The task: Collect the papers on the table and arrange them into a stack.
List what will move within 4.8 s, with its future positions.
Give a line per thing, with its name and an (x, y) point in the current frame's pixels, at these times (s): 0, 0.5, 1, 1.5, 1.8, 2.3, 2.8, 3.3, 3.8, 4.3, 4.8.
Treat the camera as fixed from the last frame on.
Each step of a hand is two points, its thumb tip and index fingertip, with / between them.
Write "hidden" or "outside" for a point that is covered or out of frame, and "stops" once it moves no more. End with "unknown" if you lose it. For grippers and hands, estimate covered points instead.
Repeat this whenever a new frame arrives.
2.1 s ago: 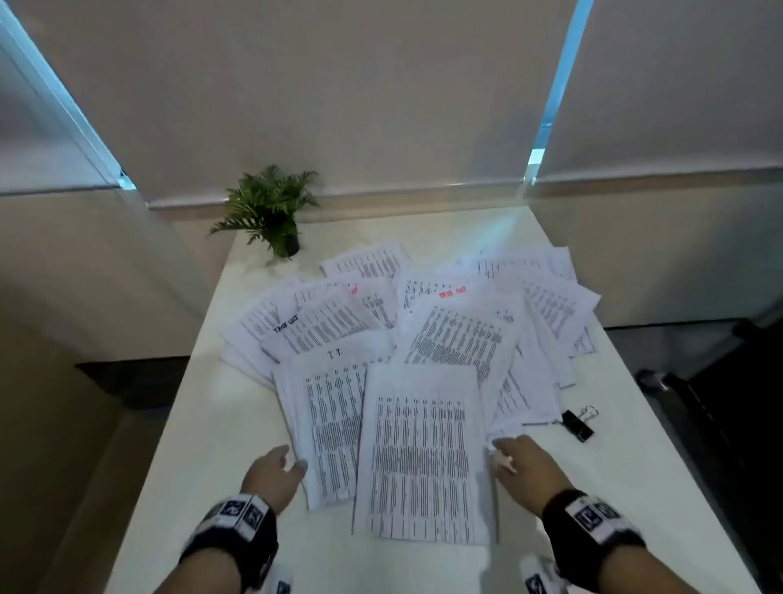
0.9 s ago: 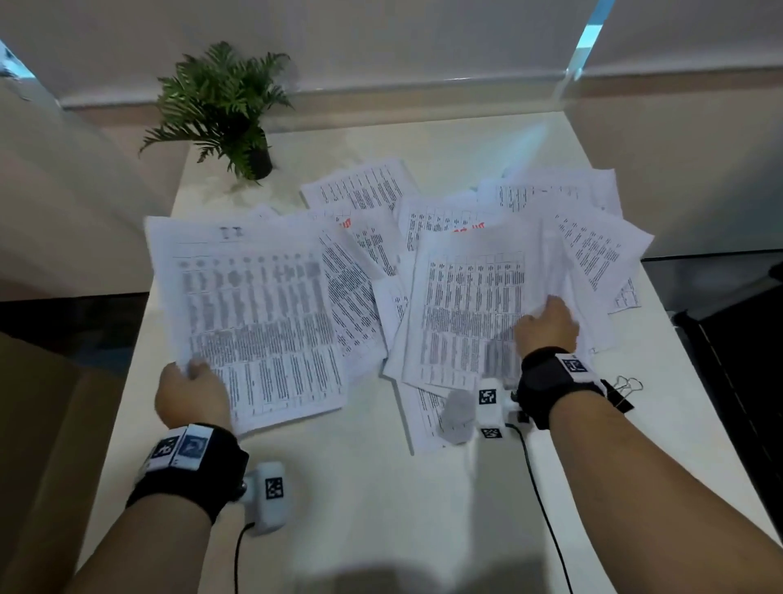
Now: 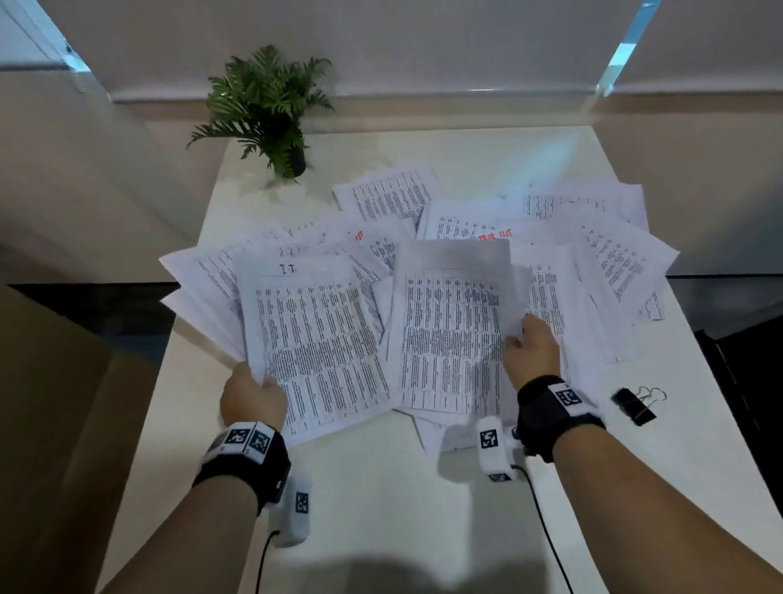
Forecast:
paper stack headed I.T.: (316, 345) (197, 337) (270, 335) (397, 324) (398, 322) (401, 324) (393, 313) (391, 305) (395, 308) (401, 299) (428, 333)
left hand: (268, 375)/(259, 371) (123, 384)/(124, 358) (189, 369)/(195, 354) (315, 360)/(295, 323) (329, 350)/(300, 307) (334, 339)/(313, 300) (324, 315)/(303, 291) (323, 308)/(303, 289) (265, 251)/(289, 247) (337, 322)/(332, 295) (368, 337)/(362, 331)
right hand: (518, 336)/(514, 334) (484, 323)/(478, 315) (450, 349)/(442, 327) (475, 328)/(480, 292) (476, 324)/(499, 264) (479, 308)/(499, 249) (466, 311)/(477, 260) (457, 304)/(458, 279) (452, 299)/(457, 274) (449, 324)/(446, 299) (571, 313)/(601, 295)

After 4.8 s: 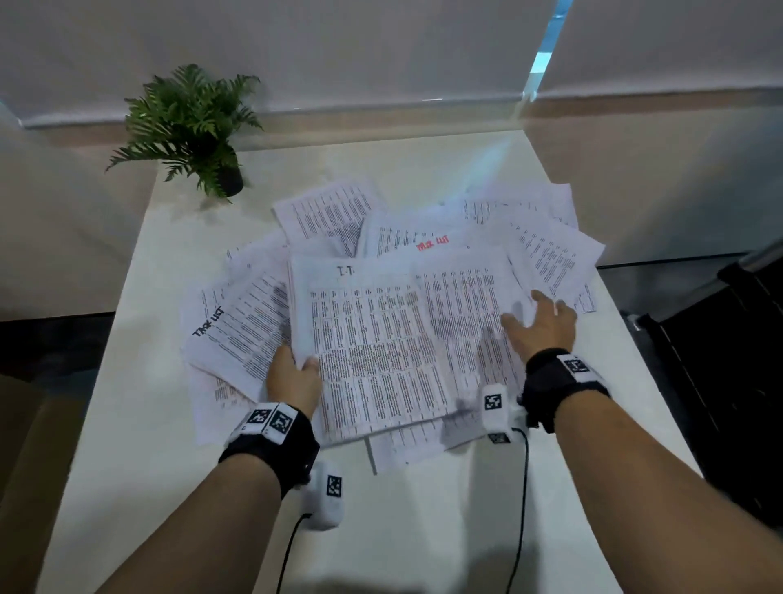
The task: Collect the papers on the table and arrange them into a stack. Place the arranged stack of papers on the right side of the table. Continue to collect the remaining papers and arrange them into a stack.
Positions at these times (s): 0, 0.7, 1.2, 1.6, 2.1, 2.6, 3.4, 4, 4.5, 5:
paper stack headed I.T.: (369, 345) (307, 357) (324, 323) (336, 354) (450, 391) (576, 566) (578, 440) (606, 415) stops
paper stack with red TASK LIST heading: hidden hidden hidden hidden hidden (407, 338) (407, 338) (407, 338) (352, 335) (306, 342)
left hand: (307, 355)/(303, 350) (249, 375)/(240, 374) (245, 353)/(243, 345) (288, 386)/(277, 359) (403, 422)/(400, 404) outside (546, 474)/(527, 449) (343, 414)/(316, 391) (253, 376)/(253, 377) (204, 389)/(210, 391)
right hand: (506, 313)/(534, 293) (456, 339)/(476, 314) (375, 349)/(389, 315) (402, 378)/(396, 361) (532, 416)/(535, 422) outside/(674, 593) (682, 457)/(663, 432) (488, 372)/(483, 381) (454, 331)/(460, 328) (426, 319)/(437, 287)

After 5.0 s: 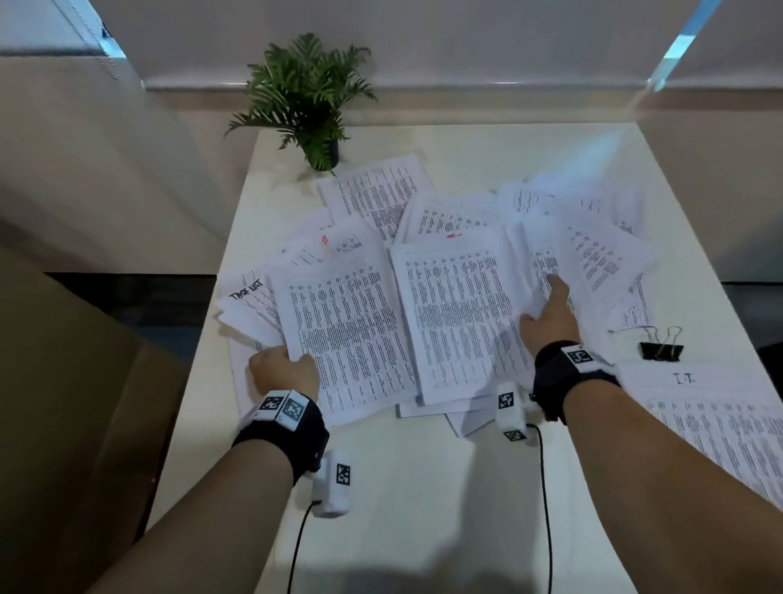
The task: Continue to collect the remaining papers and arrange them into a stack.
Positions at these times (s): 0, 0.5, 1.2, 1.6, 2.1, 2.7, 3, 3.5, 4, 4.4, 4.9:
paper stack with red TASK LIST heading: (404, 325) (394, 296) (418, 265) (405, 335) (405, 364) (436, 327) (412, 329) (386, 333) (390, 332) (356, 323) (435, 396)
left hand: (304, 358)/(308, 360) (233, 362)/(162, 312) (355, 308)/(344, 266) (347, 353)/(332, 331) (355, 374)/(346, 354) (310, 392)/(260, 366) (297, 375)/(237, 358) (265, 314)/(249, 320) (269, 309)/(267, 302) (265, 319)/(244, 299) (372, 374)/(358, 347)
right hand: (532, 315)/(546, 283) (575, 281)/(565, 272) (554, 334)/(543, 327) (518, 353)/(515, 355) (461, 349)/(482, 334) (488, 327)/(501, 309) (463, 344)/(477, 332) (479, 339)/(492, 323) (493, 336)/(500, 323) (507, 351)/(525, 326) (505, 389)/(507, 356)

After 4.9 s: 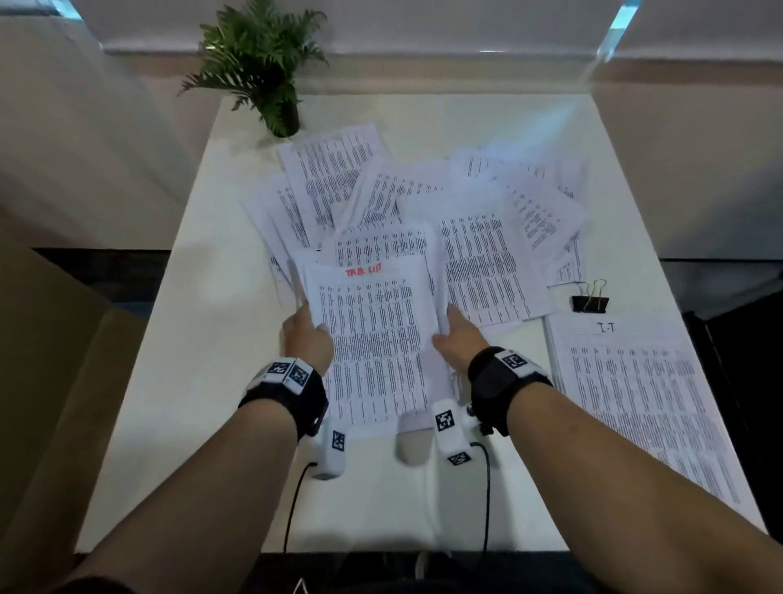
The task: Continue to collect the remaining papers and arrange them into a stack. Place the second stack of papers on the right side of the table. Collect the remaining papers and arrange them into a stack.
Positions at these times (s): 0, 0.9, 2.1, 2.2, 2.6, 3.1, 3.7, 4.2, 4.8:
paper stack with red TASK LIST heading: (377, 343) (374, 244) (354, 247) (352, 244) (354, 257) (440, 263) (600, 408) (645, 388) (645, 388)
stack of printed sheets without a heading: hidden hidden hidden hidden hidden hidden (504, 271) (504, 271) (456, 256)
left hand: (317, 323)/(307, 300) (296, 241)/(271, 199) (285, 257)/(266, 214) (280, 251)/(262, 211) (292, 281)/(282, 260) (377, 300)/(378, 277) (598, 457)/(584, 448) (524, 357)/(497, 326) (302, 245)/(255, 235)
right hand: (439, 334)/(445, 307) (447, 220)/(463, 166) (417, 239)/(417, 188) (416, 237)/(410, 194) (401, 277)/(401, 252) (529, 304)/(529, 297) (753, 465)/(719, 422) (655, 380)/(649, 348) (502, 249)/(533, 222)

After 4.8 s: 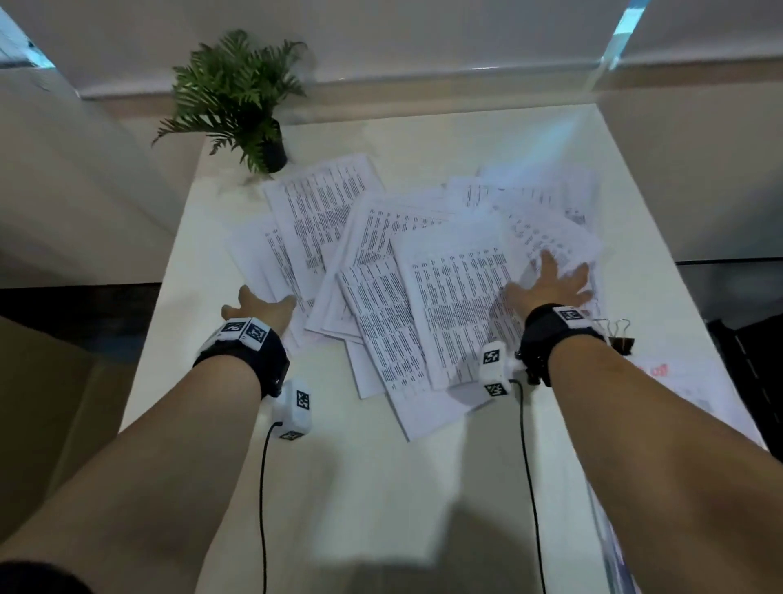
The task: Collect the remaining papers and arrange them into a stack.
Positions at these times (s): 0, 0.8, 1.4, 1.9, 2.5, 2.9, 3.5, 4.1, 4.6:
stack of printed sheets without a heading: (459, 300) (417, 371) (398, 444) (368, 388) (301, 344) (339, 354) (403, 359) (386, 406) (336, 389)
left hand: (290, 297)/(240, 288) (264, 383)/(272, 377) (281, 417)/(263, 408) (231, 410)/(233, 393) (146, 374)/(140, 350) (254, 380)/(255, 354) (334, 416)/(330, 413) (290, 418)/(287, 422) (280, 383)/(274, 361)
right hand: (510, 287)/(543, 255) (478, 338)/(488, 307) (468, 376)/(475, 370) (507, 358)/(519, 350) (468, 304)/(496, 235) (421, 328)/(424, 311) (471, 341)/(475, 334) (450, 366)/(457, 347) (403, 364)/(419, 316)

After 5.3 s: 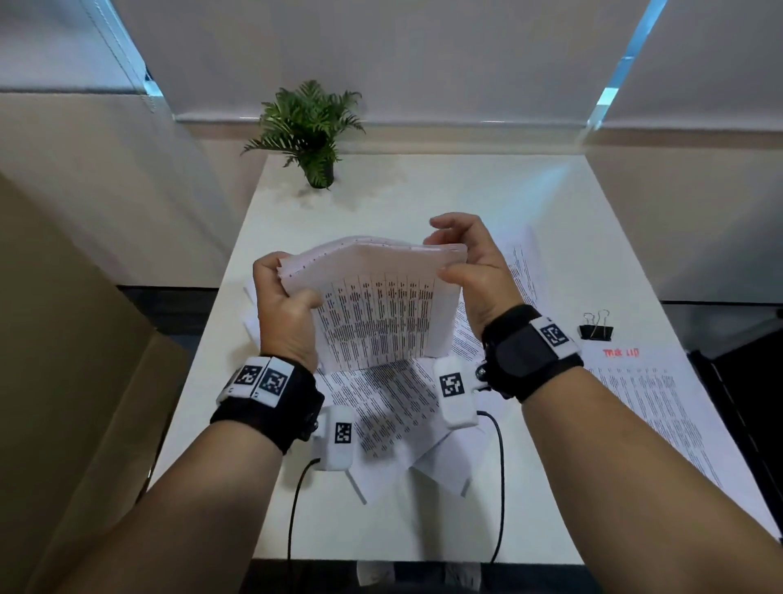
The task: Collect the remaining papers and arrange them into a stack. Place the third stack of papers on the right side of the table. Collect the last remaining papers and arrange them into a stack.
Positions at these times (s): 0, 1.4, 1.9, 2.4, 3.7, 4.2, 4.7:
stack of printed sheets without a heading: (373, 304) (374, 284) (374, 303) (527, 378) (649, 420) stops
loose printed sheets: hidden hidden hidden (374, 383) (374, 383) (399, 333) (408, 337)
left hand: (317, 302)/(296, 263) (311, 277)/(303, 260) (321, 324)/(310, 306) (488, 366)/(479, 372) (346, 408)/(314, 391) (306, 380)/(271, 365) (279, 369)/(273, 349)
right hand: (444, 281)/(433, 228) (442, 277)/(442, 260) (436, 327)/(437, 320) (615, 382)/(609, 363) (472, 382)/(465, 375) (455, 337)/(466, 344) (465, 335)/(462, 308)

